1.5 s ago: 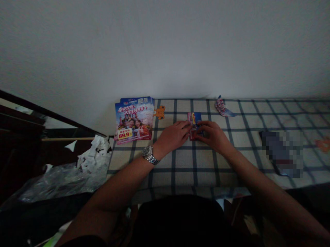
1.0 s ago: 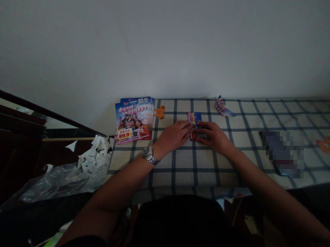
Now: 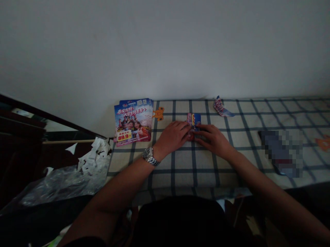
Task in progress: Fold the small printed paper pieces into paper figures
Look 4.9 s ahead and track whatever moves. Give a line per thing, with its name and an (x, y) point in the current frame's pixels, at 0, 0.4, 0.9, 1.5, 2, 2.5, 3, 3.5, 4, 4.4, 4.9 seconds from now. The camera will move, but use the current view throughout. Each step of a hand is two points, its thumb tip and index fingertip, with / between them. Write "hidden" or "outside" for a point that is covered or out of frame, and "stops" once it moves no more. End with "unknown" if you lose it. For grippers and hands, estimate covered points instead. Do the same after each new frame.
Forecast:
folded red and blue printed paper: (194, 126) (191, 128) (188, 131) (188, 129) (190, 128) (190, 126) (190, 125) stops
left hand: (190, 135)/(191, 129) (191, 139)/(190, 128) (188, 139)/(191, 127) (189, 139)/(189, 128) (183, 132)/(186, 128) (183, 130)/(186, 127) (180, 125)/(181, 119) (180, 125)/(179, 115) (184, 130)/(189, 123) (188, 138)/(193, 133) (189, 138)/(193, 133)
right hand: (197, 140)/(194, 134) (199, 137)/(194, 132) (196, 133)/(192, 128) (197, 132)/(192, 130) (199, 132)/(195, 128) (203, 128)/(199, 126) (202, 126)/(203, 123) (201, 126)/(201, 120) stops

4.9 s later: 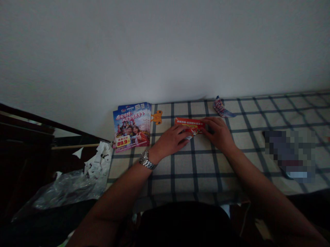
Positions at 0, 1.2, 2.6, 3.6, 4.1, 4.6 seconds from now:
left hand: (189, 141)/(193, 135) (183, 134)/(185, 129) (188, 141)/(188, 130) (187, 139)/(188, 131) (185, 135)/(187, 132) (186, 136)/(187, 133)
right hand: (202, 129)/(199, 121) (197, 135)/(194, 131) (198, 135)/(193, 130) (195, 137)/(192, 135) (196, 137)/(192, 135) (197, 135)/(194, 134)

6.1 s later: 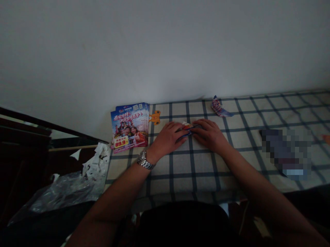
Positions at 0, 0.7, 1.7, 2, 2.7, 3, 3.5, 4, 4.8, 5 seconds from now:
left hand: (187, 139)/(190, 133) (191, 146)/(192, 137) (189, 142)/(192, 137) (189, 142)/(192, 137) (189, 142)/(192, 137) (189, 142)/(192, 137) (186, 141)/(191, 137) (190, 143)/(191, 137) stops

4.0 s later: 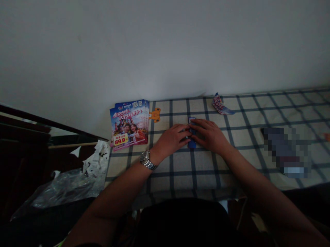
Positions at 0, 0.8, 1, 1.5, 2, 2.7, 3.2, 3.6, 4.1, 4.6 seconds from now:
right hand: (194, 136)/(189, 127) (193, 136)/(189, 127) (193, 136)/(189, 126) (193, 136)/(189, 127) (194, 136)/(189, 126) (198, 133)/(194, 133) (198, 135)/(195, 135) (198, 135)/(195, 135) (199, 130)/(197, 129) (197, 130)/(195, 129)

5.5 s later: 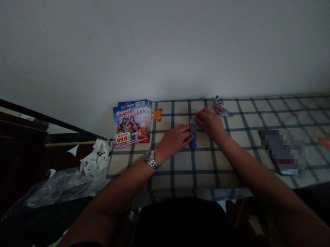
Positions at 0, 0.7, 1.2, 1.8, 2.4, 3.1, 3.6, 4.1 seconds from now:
right hand: (197, 118)/(196, 119) (198, 127)/(198, 127) (197, 130)/(197, 129) (198, 131)/(198, 131) (197, 139)/(196, 137) (197, 146)/(194, 137) (197, 138)/(195, 128) (196, 147)/(194, 128)

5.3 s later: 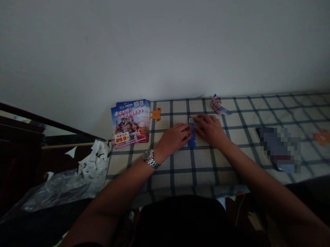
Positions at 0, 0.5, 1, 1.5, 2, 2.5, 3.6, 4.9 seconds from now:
folded red and blue printed paper: (192, 132) (188, 131) (184, 125) stops
left hand: (190, 138)/(192, 132) (189, 135)/(190, 130) (182, 131)/(184, 124) (183, 133)/(187, 126) (184, 133)/(186, 126) (185, 132)/(186, 127) (183, 127)/(183, 125) (179, 127)/(182, 125)
right hand: (196, 128)/(194, 119) (195, 126)/(193, 118) (196, 126)/(195, 120) (192, 131)/(189, 127) (191, 131)/(188, 128) (192, 129)/(188, 128) (190, 134)/(185, 128) (191, 134)/(186, 132)

